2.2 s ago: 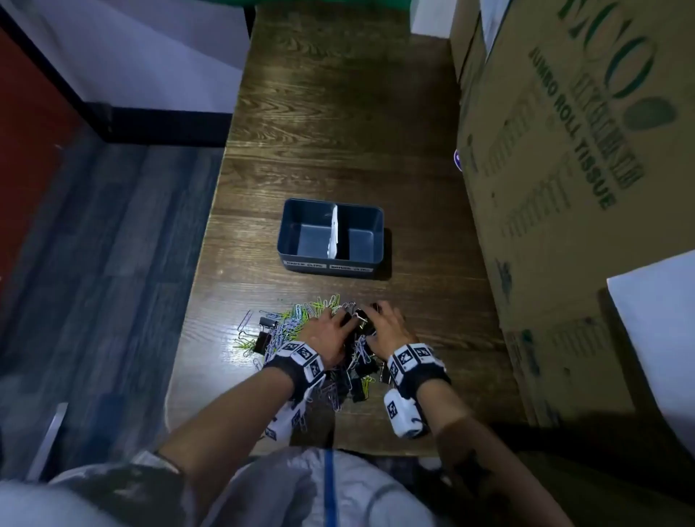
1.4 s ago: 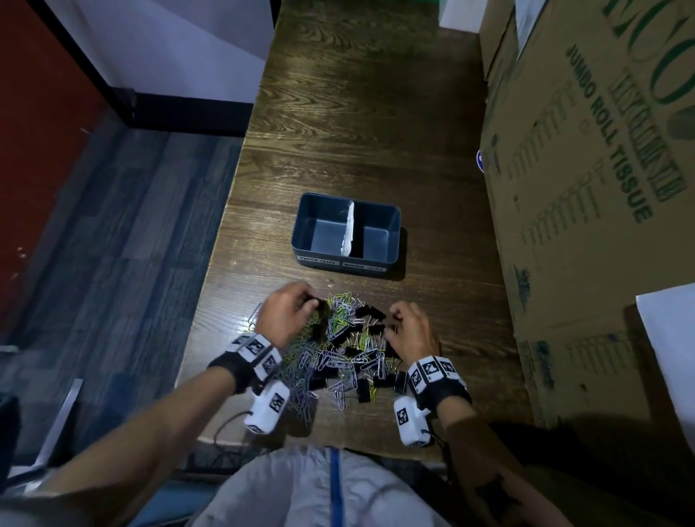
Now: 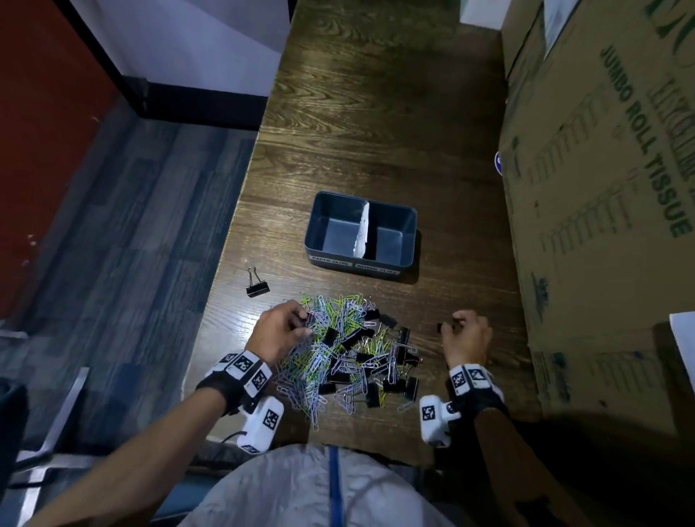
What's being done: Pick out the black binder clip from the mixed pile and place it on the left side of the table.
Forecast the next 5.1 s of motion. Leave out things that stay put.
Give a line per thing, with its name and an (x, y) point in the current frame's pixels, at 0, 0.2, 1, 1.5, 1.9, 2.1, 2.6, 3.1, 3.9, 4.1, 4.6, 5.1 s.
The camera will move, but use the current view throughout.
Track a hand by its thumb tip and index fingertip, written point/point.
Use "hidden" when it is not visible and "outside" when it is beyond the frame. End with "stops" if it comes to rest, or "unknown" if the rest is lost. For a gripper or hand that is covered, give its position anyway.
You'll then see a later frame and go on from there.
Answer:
black binder clip: (304, 321) (295, 319) (257, 334) (234, 343) stops
black binder clip: hidden hidden (300, 313) (312, 315) (297, 302) (245, 295) (248, 302) (251, 309) stops
black binder clip: (330, 336) (330, 336) (330, 336) (330, 336) (330, 336) (330, 336) (330, 336) (330, 336) (321, 307) (268, 286) (259, 291) (267, 301)
black binder clip: (388, 321) (387, 320) (425, 315) (464, 325) stops
black binder clip: (403, 336) (403, 336) (403, 336) (402, 337) (402, 334) (409, 327) (452, 326) stops
black binder clip: hidden hidden hidden hidden hidden hidden (411, 360) (401, 357) (431, 327) (457, 330) (458, 338) (460, 346)
left hand: (310, 333)/(306, 322) (282, 328)/(287, 320) (280, 328)/(279, 314) (318, 326)/(317, 309) (292, 305)/(296, 296) (252, 297)/(255, 292) (259, 321)/(260, 304) (325, 348)/(325, 315) (327, 312)/(322, 306) (289, 281)/(279, 284) (271, 303)/(252, 289) (351, 361)/(365, 335)
right hand: (443, 327)/(450, 317) (390, 332)/(393, 315) (418, 320)/(423, 314) (412, 335)/(418, 327) (392, 347)/(396, 328) (399, 334)/(402, 325) (446, 335)/(452, 320) (390, 373)/(396, 346) (423, 335)/(435, 328) (448, 338)/(462, 334) (428, 360)/(434, 347) (383, 370)/(388, 337)

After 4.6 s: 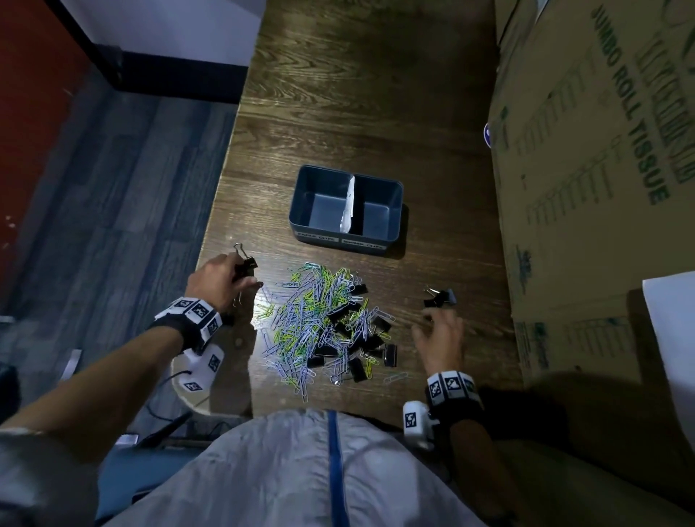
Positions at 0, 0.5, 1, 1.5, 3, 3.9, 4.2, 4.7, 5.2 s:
black binder clip: hidden (346, 323) (345, 323) (347, 318) (218, 345) (212, 346) stops
black binder clip: hidden hidden hidden hidden hidden (340, 326) (355, 324) (338, 312) (238, 287)
black binder clip: (390, 354) (387, 353) (384, 353) (412, 333) (444, 328) stops
black binder clip: hidden hidden hidden (383, 323) (383, 322) (372, 326) (381, 314) (430, 306) (423, 320)
left hand: (257, 280)/(238, 266) (338, 335)/(353, 309) (342, 337)/(348, 307) (341, 334)/(341, 315) (222, 346)/(225, 343) (339, 340)/(339, 310) (348, 332)/(351, 309) (342, 319)/(344, 307) (243, 296)/(238, 289)
right hand: (414, 332)/(420, 319) (370, 342)/(375, 311) (373, 365)/(378, 346) (396, 346)/(403, 328) (384, 339)/(388, 313) (372, 337)/(370, 318) (382, 323)/(383, 316) (428, 313)/(429, 303) (430, 318)/(428, 311)

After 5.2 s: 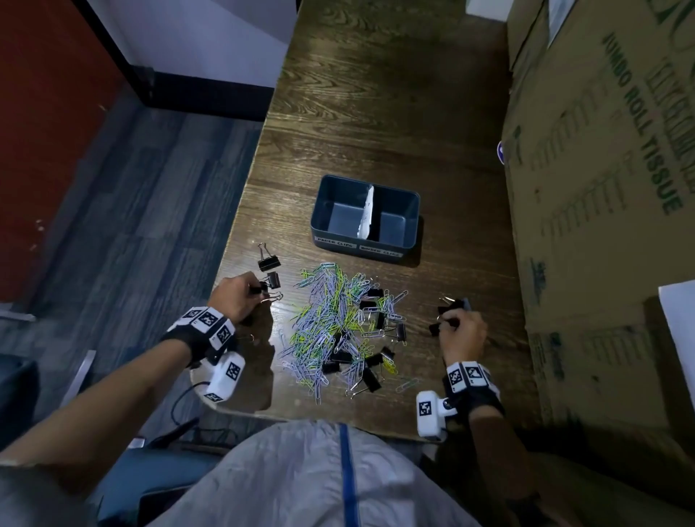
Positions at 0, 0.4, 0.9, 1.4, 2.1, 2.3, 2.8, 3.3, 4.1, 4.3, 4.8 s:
black binder clip: hidden hidden hidden (359, 350) (334, 305) (310, 297) (267, 303) (272, 311) stops
black binder clip: hidden hidden hidden hidden hidden hidden hidden (374, 293) (375, 306) (376, 307) (277, 277)
black binder clip: (370, 379) (370, 379) (370, 379) (366, 372) (386, 349) (407, 324) (444, 327) (444, 323) (444, 323) hidden hidden
black binder clip: hidden hidden hidden hidden hidden hidden (404, 324) (403, 324) (398, 340) (426, 323) (460, 318)
left hand: (262, 297)/(258, 291) (281, 338)/(277, 319) (313, 352)/(314, 338) (351, 360)/(360, 336) (335, 312)/(339, 309) (307, 302)/(309, 302) (263, 304)/(259, 300) (349, 322)/(363, 298) (360, 314)/(371, 300) (362, 308)/(381, 300) (264, 285)/(275, 269)
right hand: (445, 325)/(442, 318) (401, 353)/(406, 347) (377, 373)/(386, 352) (359, 383)/(368, 365) (374, 364)/(384, 347) (400, 332)/(402, 323) (454, 332)/(451, 316) (403, 339)/(398, 314) (390, 346)/(394, 338) (415, 328)/(417, 323) (455, 330)/(454, 317)

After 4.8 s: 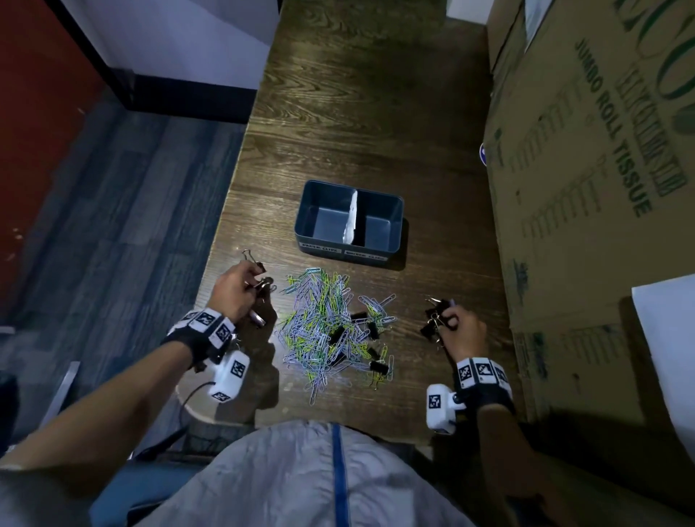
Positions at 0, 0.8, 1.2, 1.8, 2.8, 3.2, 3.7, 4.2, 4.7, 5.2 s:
black binder clip: (262, 285) (247, 297) stops
black binder clip: (336, 335) (344, 333) (344, 332) (339, 331) (348, 331) (330, 332) (329, 317) (314, 340) (310, 339) (328, 327)
black binder clip: (372, 330) (371, 332) (375, 337) (445, 304) (441, 305) hidden hidden hidden hidden hidden
black binder clip: (379, 367) (379, 367) (379, 367) (379, 367) (379, 367) (379, 367) (375, 368) (399, 330) (444, 308) (441, 304)
left hand: (249, 293)/(260, 276) (343, 343)/(345, 323) (342, 333)/(350, 321) (329, 333)/(332, 320) (345, 336)/(354, 314) (324, 344)/(329, 323) (327, 324)/(331, 313) (323, 324)/(321, 327) (319, 344)/(305, 332) (321, 340)/(327, 329)
right hand: (441, 332)/(440, 319) (368, 345)/(365, 322) (370, 344)/(372, 332) (450, 311)/(447, 302) (399, 319)/(396, 311) (447, 320)/(444, 310) (373, 384)/(368, 361) (396, 342)/(396, 331) (441, 316)/(441, 303) (324, 339)/(320, 318)

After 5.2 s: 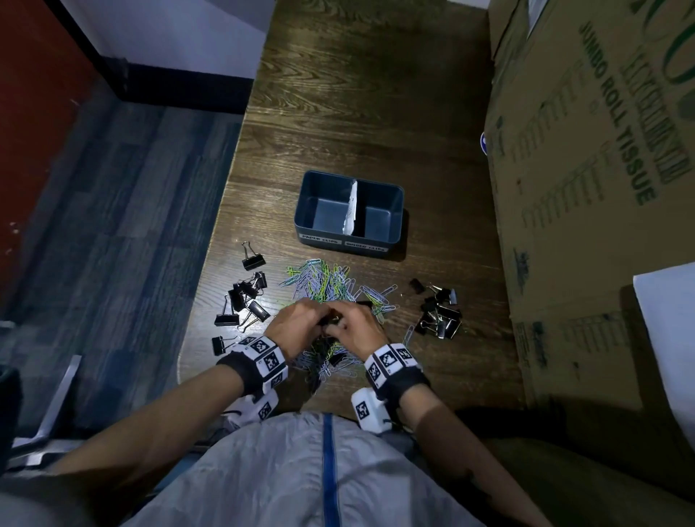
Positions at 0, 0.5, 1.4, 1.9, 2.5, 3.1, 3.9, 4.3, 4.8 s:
black binder clip: (329, 318) (285, 291) (264, 291) stops
black binder clip: (338, 358) (338, 358) (346, 353) (349, 347) (260, 314) (256, 323) (251, 333) stops
black binder clip: (364, 304) (364, 304) (365, 310) (366, 312) (363, 319) (367, 305) (393, 333) (380, 347) (378, 344)
pile of colored paper clips: (329, 297) (329, 297) (329, 297) (329, 297) (329, 297) (329, 297) (333, 291) (336, 291) (349, 279)
left hand: (322, 331)/(328, 320) (293, 296)/(293, 285) (326, 366)/(343, 348) (340, 361)/(347, 339) (266, 327)/(264, 305) (261, 314)/(264, 289) (344, 356)/(373, 330) (332, 347)/(350, 325) (363, 329)/(380, 304)
right hand: (325, 330)/(321, 309) (348, 333)/(348, 321) (363, 316)/(365, 306) (365, 317)/(363, 309) (362, 330)/(357, 311) (352, 311)/(362, 302) (384, 342)/(384, 334) (376, 355)/(375, 348) (369, 358)/(370, 353)

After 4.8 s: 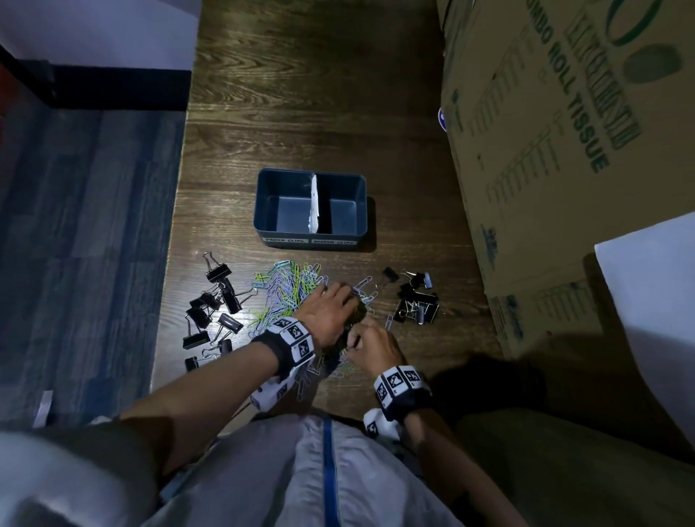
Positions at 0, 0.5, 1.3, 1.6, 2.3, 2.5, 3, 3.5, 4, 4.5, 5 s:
black binder clip: (358, 339) (354, 336) (417, 300) hidden hidden hidden hidden hidden hidden hidden hidden
pile of colored paper clips: (299, 304) (317, 314) (306, 305) (308, 314) (306, 321) (288, 326) (285, 341) (282, 354) (293, 358) (296, 351) (322, 347)
left hand: (341, 327)/(356, 299) (321, 330)/(338, 290) (362, 351)/(375, 320) (327, 333)/(330, 298) (332, 318)/(320, 287) (302, 326)/(282, 297) (310, 345)/(289, 309) (292, 385)/(271, 333) (295, 364)/(290, 324) (302, 383)/(325, 352) (307, 285)/(294, 260)
right hand: (352, 354)/(352, 350) (354, 342)/(352, 332) (413, 307)/(413, 301) (366, 332)/(363, 309) (339, 309)/(329, 297) (312, 294)/(298, 275) (297, 308)/(274, 282) (289, 304)/(290, 262) (310, 312)/(307, 285) (319, 324)/(318, 293) (356, 337)/(362, 312)

